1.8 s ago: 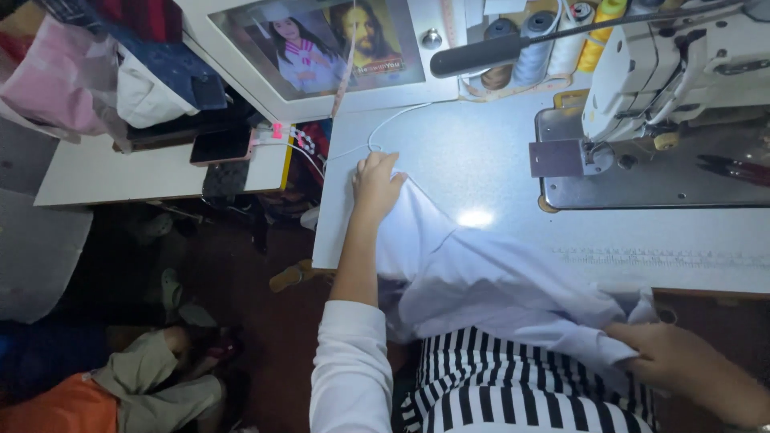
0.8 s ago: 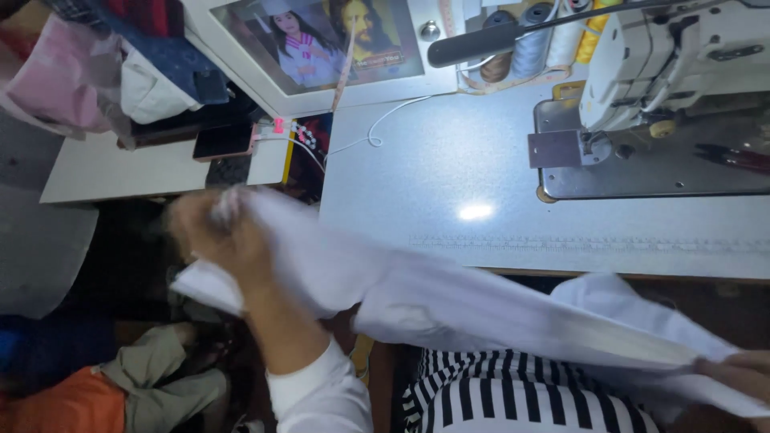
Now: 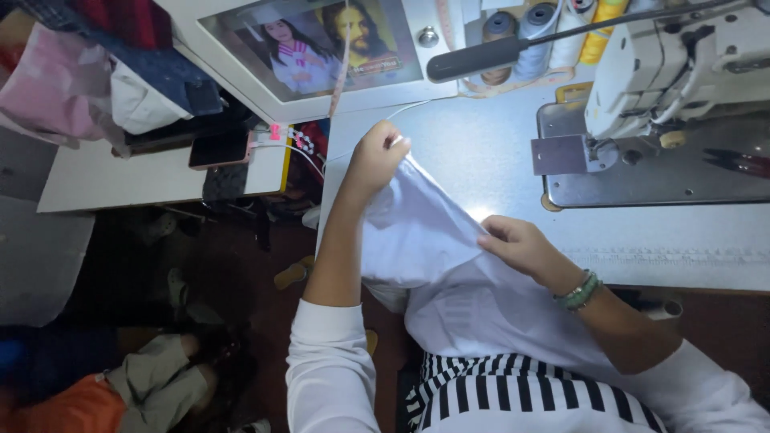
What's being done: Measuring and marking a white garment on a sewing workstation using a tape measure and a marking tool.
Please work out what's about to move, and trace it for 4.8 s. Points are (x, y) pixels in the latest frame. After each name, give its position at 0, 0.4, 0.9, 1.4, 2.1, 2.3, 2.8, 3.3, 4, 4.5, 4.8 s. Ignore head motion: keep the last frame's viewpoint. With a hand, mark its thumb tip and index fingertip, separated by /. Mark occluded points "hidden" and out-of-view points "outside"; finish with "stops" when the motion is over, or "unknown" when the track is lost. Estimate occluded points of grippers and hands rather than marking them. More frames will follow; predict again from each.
white garment: (463, 271) (473, 287) (413, 321) (528, 261) (513, 252) (512, 252) stops
left hand: (410, 144)/(401, 147) (384, 199)/(391, 188) (250, 290)/(243, 293) (497, 130)/(496, 120) (508, 157)/(503, 120) (497, 159)/(503, 144) (495, 152)/(494, 148) (486, 144)/(485, 145) (476, 153)/(480, 142) (475, 150)/(487, 142) (477, 154)/(487, 137)
right hand: (477, 236)/(474, 237) (512, 264)/(508, 261) (491, 381)/(506, 379) (636, 320)/(634, 320) (511, 152)/(512, 144) (518, 147)/(513, 143) (512, 144)/(508, 141) (513, 141)/(511, 139) stops

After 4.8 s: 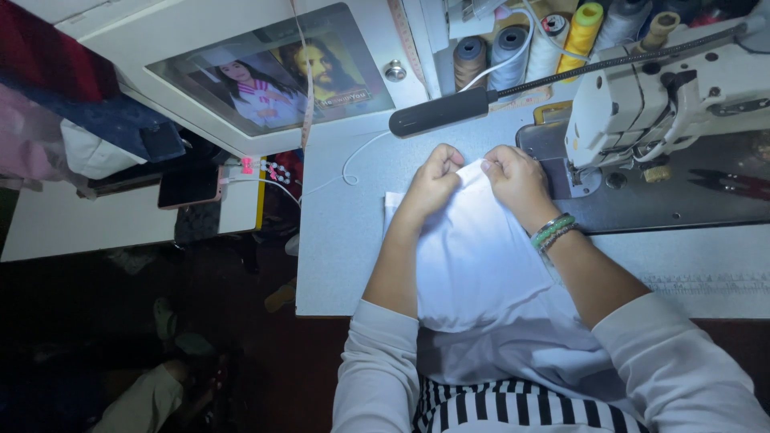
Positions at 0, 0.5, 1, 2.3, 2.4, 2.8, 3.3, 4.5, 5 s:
left hand: (454, 185)/(463, 167) (444, 190)/(449, 177) (448, 189)/(450, 167) (439, 195)/(445, 171) (439, 195)/(446, 173) (441, 195)/(452, 186) (438, 191)/(463, 182) (446, 196)/(464, 176) (443, 197)/(463, 177)
right hand: (486, 165)/(487, 164) (479, 169)/(483, 173) (467, 176)/(465, 177) (466, 175)/(464, 175) (464, 173)/(464, 176) (471, 187)/(470, 187) (475, 176)/(478, 180) (472, 193)/(475, 197) (497, 168)/(499, 173)

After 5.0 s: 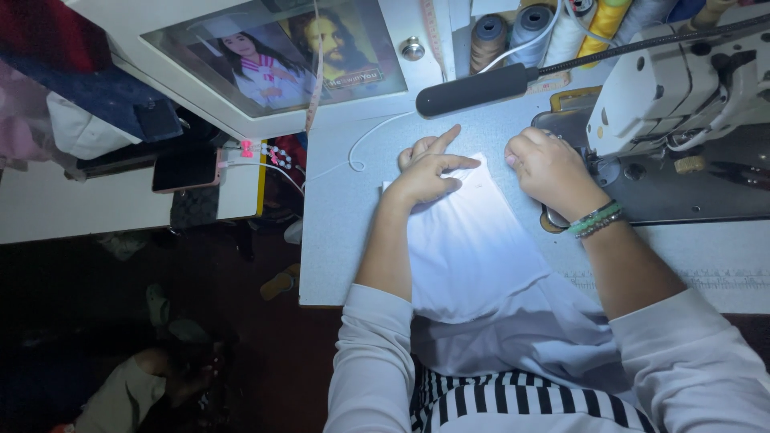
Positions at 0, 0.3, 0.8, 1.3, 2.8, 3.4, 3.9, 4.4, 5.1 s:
white garment: (493, 277) (493, 278) (510, 288) (503, 284) (502, 283) (493, 282) stops
red-handled thread snips: (741, 174) (741, 174) (741, 174) (741, 177) (718, 182) (734, 186) stops
left hand: (455, 186)/(476, 165) (463, 185)/(482, 166) (478, 172)/(488, 171) (490, 183)/(490, 187) (478, 179)/(466, 171) (458, 179)/(462, 165) (460, 177)/(476, 166) (454, 169)/(466, 159) (465, 174)/(467, 175)
right hand: (511, 156)/(513, 162) (523, 191)/(521, 194) (733, 219)/(741, 230) (730, 197)/(723, 182) (711, 199)/(737, 178) (482, 180)/(480, 166) (487, 168)/(481, 158) stops

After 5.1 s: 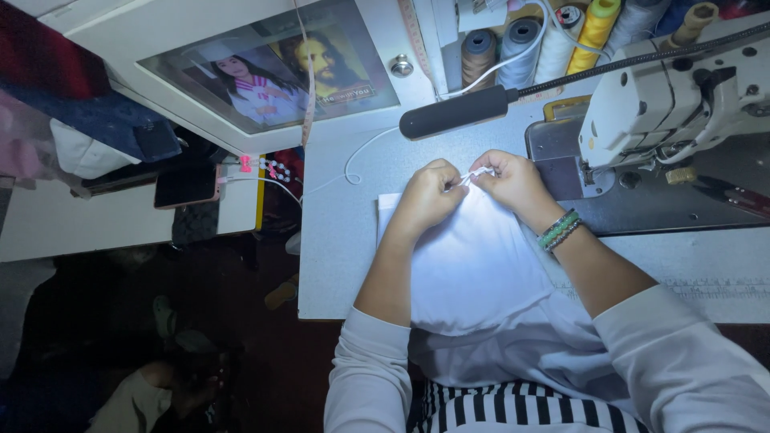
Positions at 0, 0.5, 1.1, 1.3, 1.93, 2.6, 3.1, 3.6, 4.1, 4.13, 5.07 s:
pale tape measure: (538, 96) (538, 96) (538, 96) (538, 96) (527, 128) (532, 131) (532, 132) (530, 136) (532, 138) (532, 138) (548, 133)
left hand: (459, 186)/(461, 186) (447, 188)/(450, 170) (447, 183)/(462, 181) (448, 183)/(462, 180) (450, 185)/(460, 181) (443, 188)/(447, 175) (444, 189)/(454, 190) (444, 190)/(454, 189) (445, 191)/(458, 188) stops
right hand: (478, 176)/(472, 169) (478, 170)/(476, 168) (477, 162)/(475, 160) (460, 139)/(456, 138) (471, 172)/(471, 178) (488, 194)/(471, 185) (488, 193)/(471, 182) (490, 200)/(479, 179) stops

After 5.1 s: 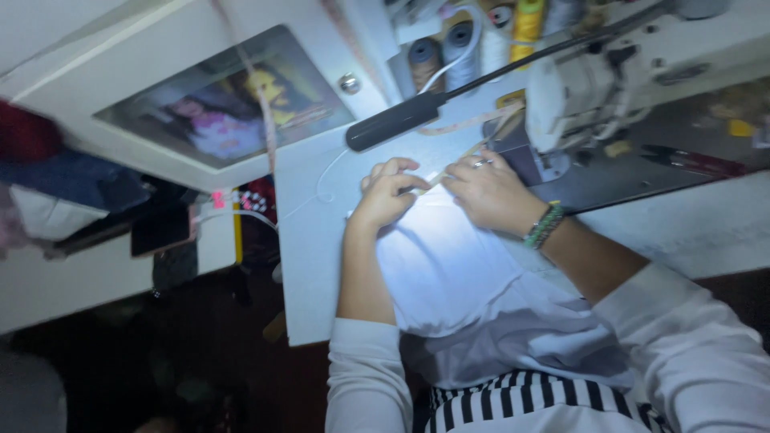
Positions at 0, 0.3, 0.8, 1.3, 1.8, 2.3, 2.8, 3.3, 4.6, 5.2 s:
white garment: (475, 283) (487, 285) (472, 286) (466, 281) (464, 286) (462, 288) (467, 286) (465, 284) stops
yellow tailor's chalk: (739, 127) (739, 127) hidden hidden hidden (405, 195) (412, 184) (421, 173) (446, 218) (447, 224)
left hand: (413, 199)/(426, 190) (413, 199)/(429, 191) (406, 201)/(426, 190) (402, 198)/(424, 190) (404, 200)/(424, 188) (407, 198)/(425, 182) (408, 197)/(424, 175) (405, 196)/(422, 182) (415, 181)/(419, 180) (410, 195)/(426, 191)
right hand: (453, 200)/(444, 184) (536, 222)/(526, 214) unknown

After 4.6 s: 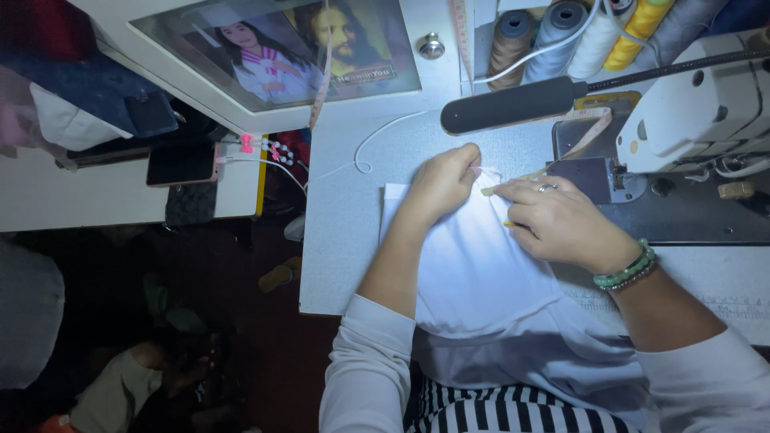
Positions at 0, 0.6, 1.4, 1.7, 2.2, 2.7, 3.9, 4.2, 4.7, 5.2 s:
pale tape measure: (586, 138) (577, 149) (571, 148) (570, 149) (572, 148) (573, 145) (568, 143) (569, 146) (579, 157) (586, 166)
yellow tailor's chalk: (509, 224) (506, 229) (516, 221) (515, 223) (513, 222) (506, 212) (511, 191) (513, 186) (509, 230) (520, 245)
left hand: (473, 172)/(478, 172) (466, 187)/(484, 186) (478, 190)/(487, 181) (478, 188)/(487, 181) (478, 188)/(489, 183) (463, 194)/(484, 192) (452, 205)/(482, 185) (456, 202)/(485, 185) (452, 201)/(485, 183) (462, 200)/(486, 184)
right hand: (508, 231)/(516, 229) (510, 234)/(512, 230) (519, 225)/(531, 230) (515, 227)/(528, 232) (511, 226)/(521, 229) (512, 214)/(516, 221) (473, 196)/(481, 192) (510, 189)/(515, 197) (507, 234)/(518, 235) (517, 250)/(530, 248)

